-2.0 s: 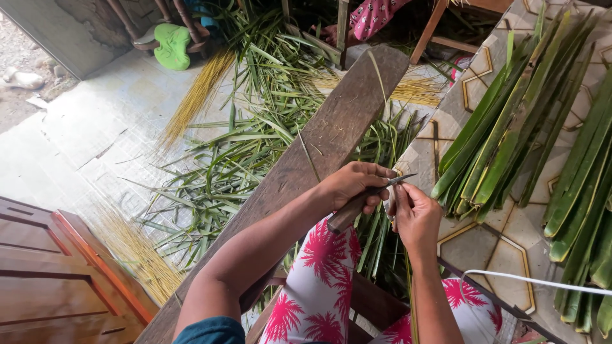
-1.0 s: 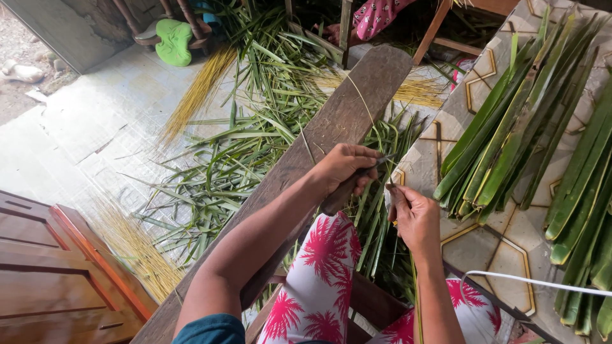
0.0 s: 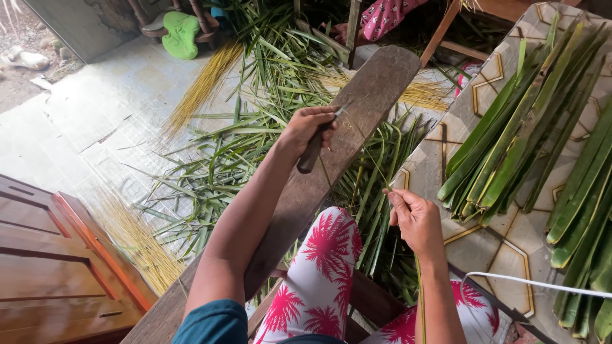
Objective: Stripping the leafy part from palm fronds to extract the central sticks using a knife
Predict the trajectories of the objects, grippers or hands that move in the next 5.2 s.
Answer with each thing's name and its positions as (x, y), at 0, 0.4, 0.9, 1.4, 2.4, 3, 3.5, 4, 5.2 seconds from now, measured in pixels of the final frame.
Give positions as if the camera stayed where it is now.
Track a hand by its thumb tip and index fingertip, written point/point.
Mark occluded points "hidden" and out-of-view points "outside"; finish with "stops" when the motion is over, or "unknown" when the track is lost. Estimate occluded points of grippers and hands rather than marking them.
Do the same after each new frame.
small knife with dark wooden handle: (318, 137) (300, 127) (287, 116) (365, 180) (317, 136) (285, 117) (358, 178) (367, 183) (284, 120)
thin palm leaf midrib stick: (387, 185) (385, 190) (392, 186) (401, 183) (394, 185) (393, 187) (402, 184) (399, 182) (388, 186)
left hand: (331, 115)/(336, 108) (309, 104)/(312, 98) (291, 94)/(295, 86) (386, 169)/(397, 164) (334, 112)/(340, 105) (287, 93)/(290, 85) (380, 165)/(394, 162) (389, 174)/(395, 172) (294, 95)/(297, 89)
right hand: (392, 195)/(383, 194) (389, 197)/(381, 197) (398, 192)/(386, 193) (403, 187)/(393, 190) (398, 193)/(388, 193) (398, 194)/(389, 194) (403, 190)/(394, 190) (399, 191)/(393, 188) (393, 196)/(386, 192)

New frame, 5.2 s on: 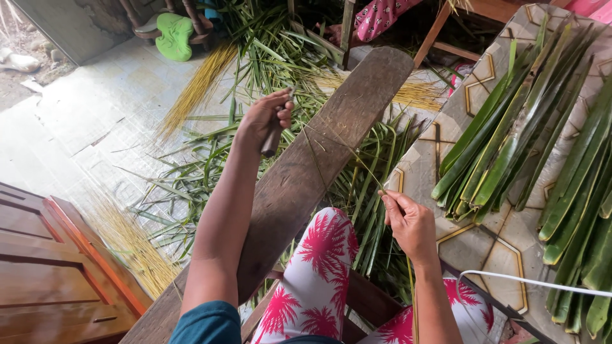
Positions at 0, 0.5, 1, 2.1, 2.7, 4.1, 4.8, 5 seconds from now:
small knife with dark wooden handle: (277, 122) (329, 156) (346, 165) (336, 155) (357, 184) (352, 179) (319, 145) (305, 135)
thin palm leaf midrib stick: (382, 187) (384, 184) (398, 179) (386, 180) (395, 176) (388, 175) (379, 179) (377, 180)
left hand: (287, 97)/(290, 91) (343, 143)/(354, 128) (368, 149)/(377, 135) (349, 127)/(353, 122) (379, 172)/(387, 168) (378, 164)/(380, 164) (338, 122)/(341, 120) (320, 110)/(323, 107)
right hand: (386, 197)/(379, 193) (389, 196)/(384, 193) (399, 187)/(390, 190) (389, 193)/(385, 190) (397, 191)/(389, 187) (393, 192)/(385, 189) (386, 196)/(380, 194) (387, 197)/(380, 194)

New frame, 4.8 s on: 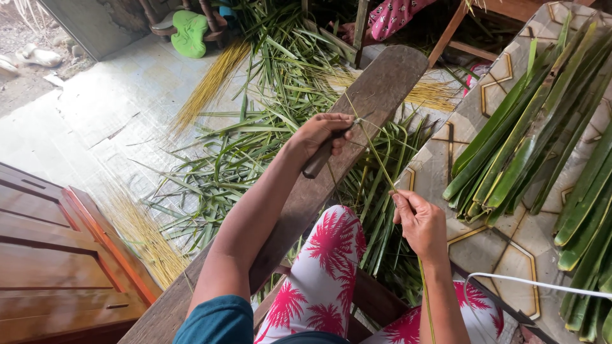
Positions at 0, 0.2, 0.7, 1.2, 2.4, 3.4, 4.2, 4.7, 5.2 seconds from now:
small knife with dark wooden handle: (330, 144) (316, 133) (353, 167) (373, 195) (373, 196) (360, 180) (355, 180) (353, 178) (346, 158)
thin palm leaf midrib stick: (389, 180) (388, 181) (403, 177) (407, 180) (407, 181) (401, 182) (395, 182) (389, 202) (391, 221)
left hand: (349, 122)/(353, 119) (331, 109)/(334, 106) (375, 146)/(384, 142) (396, 181)/(404, 179) (394, 184)/(404, 180) (383, 159)/(390, 154) (380, 164)/(389, 160) (375, 160)/(382, 156) (360, 136)/(369, 125)
right hand: (397, 197)/(390, 195) (397, 198)/(391, 195) (408, 193)/(396, 191) (412, 188)/(402, 190) (403, 191)/(399, 191) (404, 198)/(397, 192) (400, 207)/(394, 200) (392, 237)/(384, 231) (408, 284)/(396, 272)

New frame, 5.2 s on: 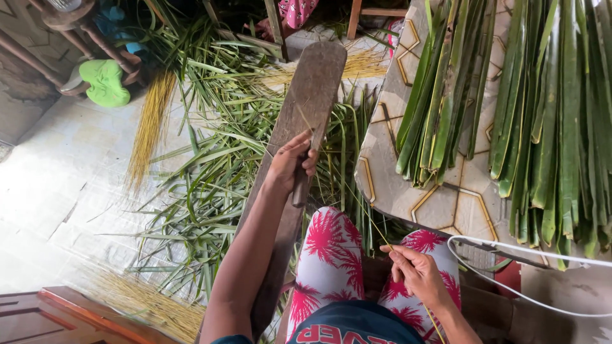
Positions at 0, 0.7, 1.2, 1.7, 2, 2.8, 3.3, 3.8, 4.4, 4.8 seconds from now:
small knife with dark wooden handle: (304, 167) (340, 206) (333, 197) (307, 174) (290, 156) (339, 208) (328, 189) (307, 159) (308, 146) (323, 156)
thin palm leaf midrib stick: (361, 208) (358, 176) (358, 179) (354, 181) (352, 182) (357, 178) (360, 179) (361, 186) (369, 206) (370, 206)
left hand: (309, 144)/(314, 130) (353, 187)/(359, 180) (347, 177)/(352, 172) (321, 151)/(325, 145) (298, 130)/(304, 126) (354, 190)/(360, 183) (342, 168)/(347, 162) (318, 136)/(323, 133) (326, 126)/(331, 132) (335, 150)/(338, 151)
right hand: (393, 256)/(381, 248) (368, 195)/(358, 194) (374, 205)/(366, 203) (381, 222)/(373, 217) (392, 231)/(382, 221) (369, 200)/(366, 193) (378, 219)/(376, 207) (405, 265)/(404, 246) (440, 318)/(437, 303) (433, 312)/(429, 299)

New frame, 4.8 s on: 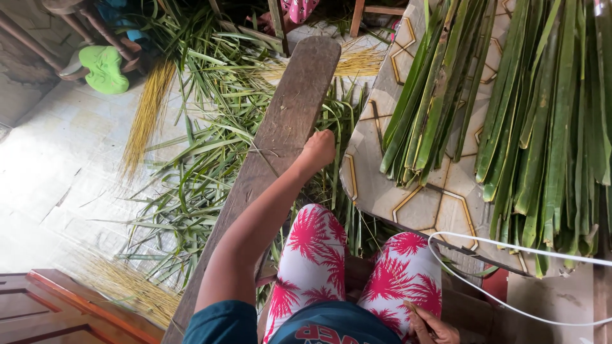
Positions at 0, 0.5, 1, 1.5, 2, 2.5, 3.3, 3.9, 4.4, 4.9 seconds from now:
small knife with dark wooden handle: (314, 153) (301, 147) (299, 173) (298, 177) (313, 175) (309, 171) (321, 179) (310, 173) (303, 167) (325, 183)
thin palm leaf midrib stick: (357, 205) (363, 198) (364, 203) (366, 180) (348, 153) (334, 159) (328, 111) (303, 102) (291, 100) (308, 95)
left hand: (325, 148)/(329, 149) (307, 134)/(313, 139) (317, 157)/(319, 162) (323, 145)/(324, 153) (338, 151)/(338, 153) (332, 153)/(329, 152) (336, 158)/(339, 165) (323, 150)/(328, 138) (310, 144)/(314, 131) (340, 166)/(341, 155)
right hand: (413, 314)/(409, 300) (409, 305)/(404, 291) (381, 250)/(375, 237) (368, 191)/(361, 189) (350, 168)/(344, 167) (350, 196)/(342, 193) (347, 160)/(339, 161) (342, 170)/(336, 169) (342, 175)/(336, 167) (345, 169)/(339, 163)

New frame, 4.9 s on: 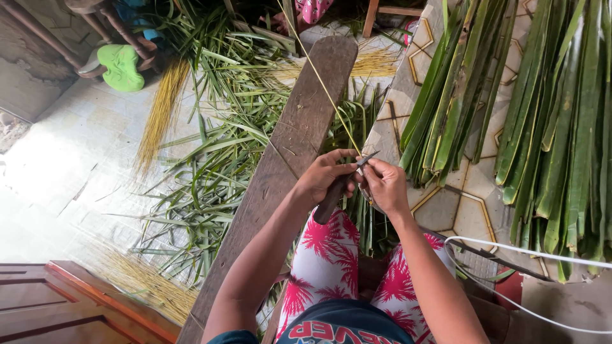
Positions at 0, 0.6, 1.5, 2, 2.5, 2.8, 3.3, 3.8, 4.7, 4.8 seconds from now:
small knife with dark wooden handle: (341, 183) (338, 182) (338, 178) (326, 175) (316, 169) (311, 169) (322, 183) (348, 194) (346, 188) (343, 185)
thin palm leaf midrib stick: (327, 94) (315, 98) (332, 117) (328, 115) (333, 134) (334, 144) (346, 143) (354, 121) (342, 119) (337, 118)
left hand: (357, 165)/(358, 155) (351, 168)/(356, 159) (352, 164)/(355, 157) (341, 157)/(345, 150) (328, 149)/(333, 142) (323, 147)/(329, 139) (339, 163)/(344, 153) (365, 182)/(373, 173) (362, 175)/(366, 169) (358, 172)/(361, 166)
right hand: (362, 169)/(356, 162) (361, 170)/(356, 168) (361, 169)/(356, 165) (362, 172)/(356, 165) (373, 211)/(368, 203) (387, 234)/(381, 225) (394, 234)/(389, 224) (384, 194)/(376, 192) (374, 183)/(366, 186) (375, 184)/(366, 187)

